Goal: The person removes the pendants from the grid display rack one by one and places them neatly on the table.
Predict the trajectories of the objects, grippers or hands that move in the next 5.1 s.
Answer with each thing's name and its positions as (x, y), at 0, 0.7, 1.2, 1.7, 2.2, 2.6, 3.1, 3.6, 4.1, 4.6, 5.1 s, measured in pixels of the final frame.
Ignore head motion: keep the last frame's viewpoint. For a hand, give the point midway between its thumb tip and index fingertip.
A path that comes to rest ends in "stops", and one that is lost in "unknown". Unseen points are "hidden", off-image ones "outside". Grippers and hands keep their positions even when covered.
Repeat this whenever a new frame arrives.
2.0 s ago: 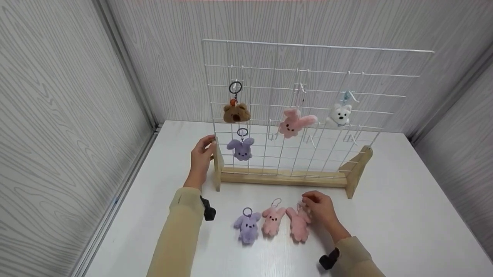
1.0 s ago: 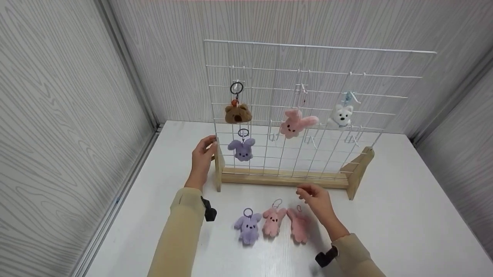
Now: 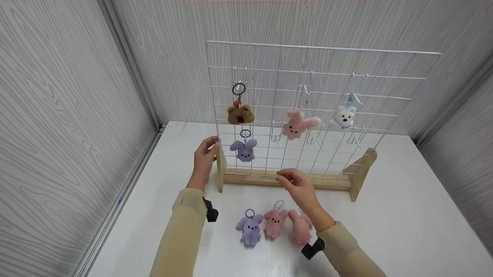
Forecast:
purple plush bunny keychain: (245, 151) (245, 151) (245, 151) (245, 151) (243, 151) (243, 151) (242, 154) (242, 159) (245, 166) (251, 174) (265, 177)
right hand: (274, 173) (256, 151) (249, 139) (247, 132) (245, 131) (244, 131) (243, 135) (243, 139) (246, 147) (254, 155) (268, 158)

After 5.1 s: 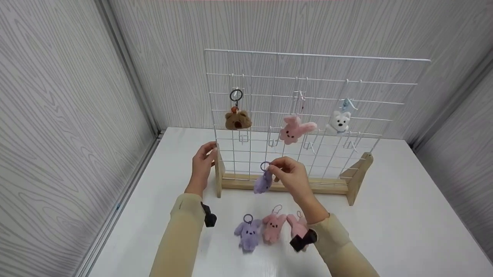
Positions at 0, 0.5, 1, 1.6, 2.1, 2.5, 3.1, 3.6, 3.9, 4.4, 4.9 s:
purple plush bunny keychain: (263, 182) (275, 188) (291, 192) (307, 199) (313, 211) (321, 221) (327, 234) (329, 243) (330, 246) (328, 240) (324, 233)
right hand: (266, 163) (279, 169) (296, 175) (312, 182) (320, 195) (329, 204) (336, 217) (338, 227) (336, 228) (334, 219) (331, 214)

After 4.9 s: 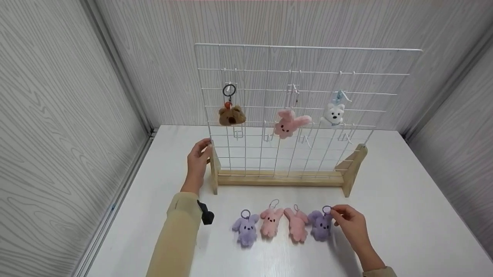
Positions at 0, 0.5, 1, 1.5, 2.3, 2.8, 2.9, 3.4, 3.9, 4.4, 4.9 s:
right hand: (327, 206) (327, 202) (324, 199) (324, 198) (326, 190) (322, 187) (321, 186) (321, 184) (325, 179) (330, 166) (342, 142)

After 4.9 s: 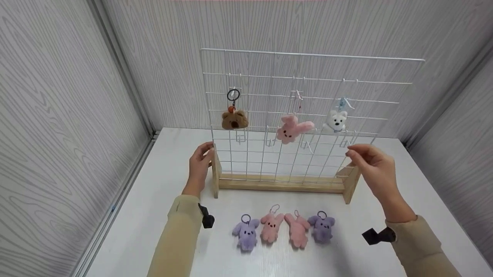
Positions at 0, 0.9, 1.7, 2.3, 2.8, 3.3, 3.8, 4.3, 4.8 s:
white plush bear keychain: (336, 122) (336, 122) (335, 121) (334, 120) (337, 122) (340, 130) (345, 138) (345, 152) (346, 167)
right hand: (344, 148) (348, 108) (340, 103) (336, 101) (339, 103) (345, 108) (349, 117) (353, 134) (351, 150)

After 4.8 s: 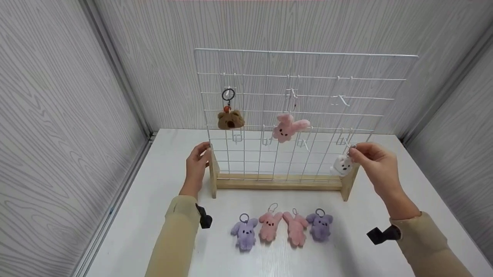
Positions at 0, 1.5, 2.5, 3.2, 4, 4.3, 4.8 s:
white plush bear keychain: (343, 165) (344, 214) (347, 238) (345, 238) (341, 231) stops
right hand: (347, 148) (347, 198) (351, 223) (348, 221) (339, 210) (337, 207) (337, 205)

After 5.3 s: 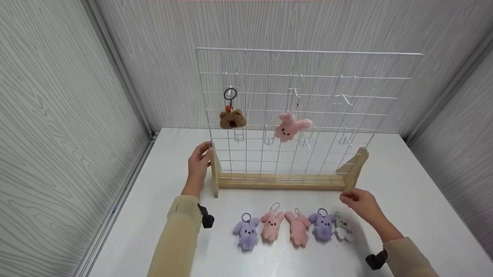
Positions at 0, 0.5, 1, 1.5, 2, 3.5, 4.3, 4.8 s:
pink plush bunny keychain: (289, 128) (289, 128) (289, 128) (289, 128) (289, 128) (290, 128) (297, 140) (301, 154)
right hand: (336, 194) (327, 184) (324, 168) (319, 147) (313, 129) (291, 97) (296, 105) (302, 124)

